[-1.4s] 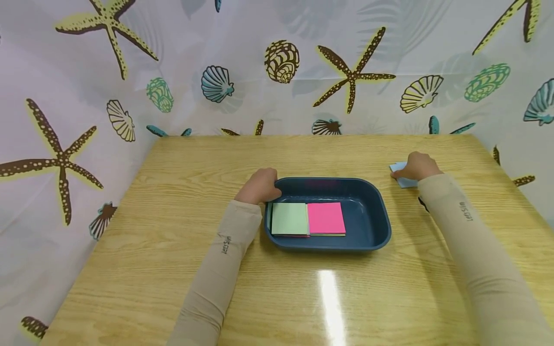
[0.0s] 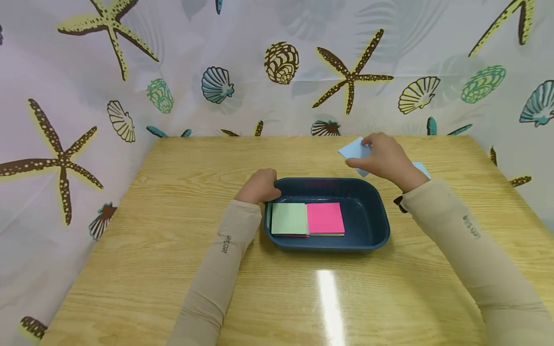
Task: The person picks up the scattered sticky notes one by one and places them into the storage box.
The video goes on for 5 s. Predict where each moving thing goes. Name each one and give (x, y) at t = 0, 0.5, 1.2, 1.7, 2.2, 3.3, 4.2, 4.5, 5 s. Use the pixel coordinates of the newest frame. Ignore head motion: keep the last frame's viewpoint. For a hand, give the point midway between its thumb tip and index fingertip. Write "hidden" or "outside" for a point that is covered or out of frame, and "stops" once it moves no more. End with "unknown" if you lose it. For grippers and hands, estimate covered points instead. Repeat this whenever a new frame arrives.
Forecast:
light blue sticky note pad: (358, 156) (329, 189) (326, 214) (324, 218) stops
right hand: (353, 155) (324, 188) (320, 221) (319, 224) (319, 224) (396, 170) (403, 172) stops

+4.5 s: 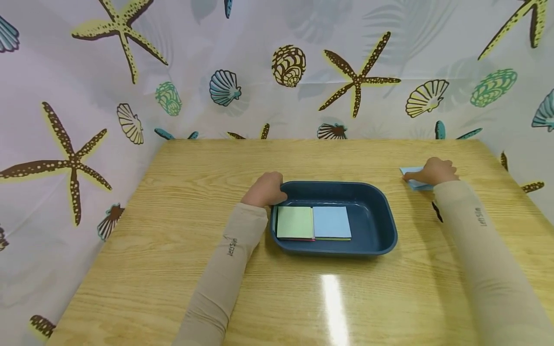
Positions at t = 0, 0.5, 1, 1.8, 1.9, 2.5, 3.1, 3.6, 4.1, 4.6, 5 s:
light blue sticky note pad: (420, 178) (420, 178) (418, 176) (374, 156) (361, 159) (329, 204) (330, 220) (330, 221) (331, 220) (332, 224) (332, 224)
right hand: (412, 174) (410, 176) (410, 176) (367, 159) (355, 163) (319, 203) (319, 217) (319, 220) (320, 220) (306, 222) (307, 221)

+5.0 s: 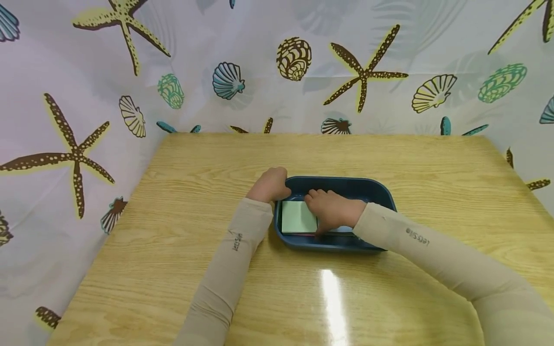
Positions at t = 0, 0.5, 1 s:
right hand: (310, 218) (367, 196) unknown

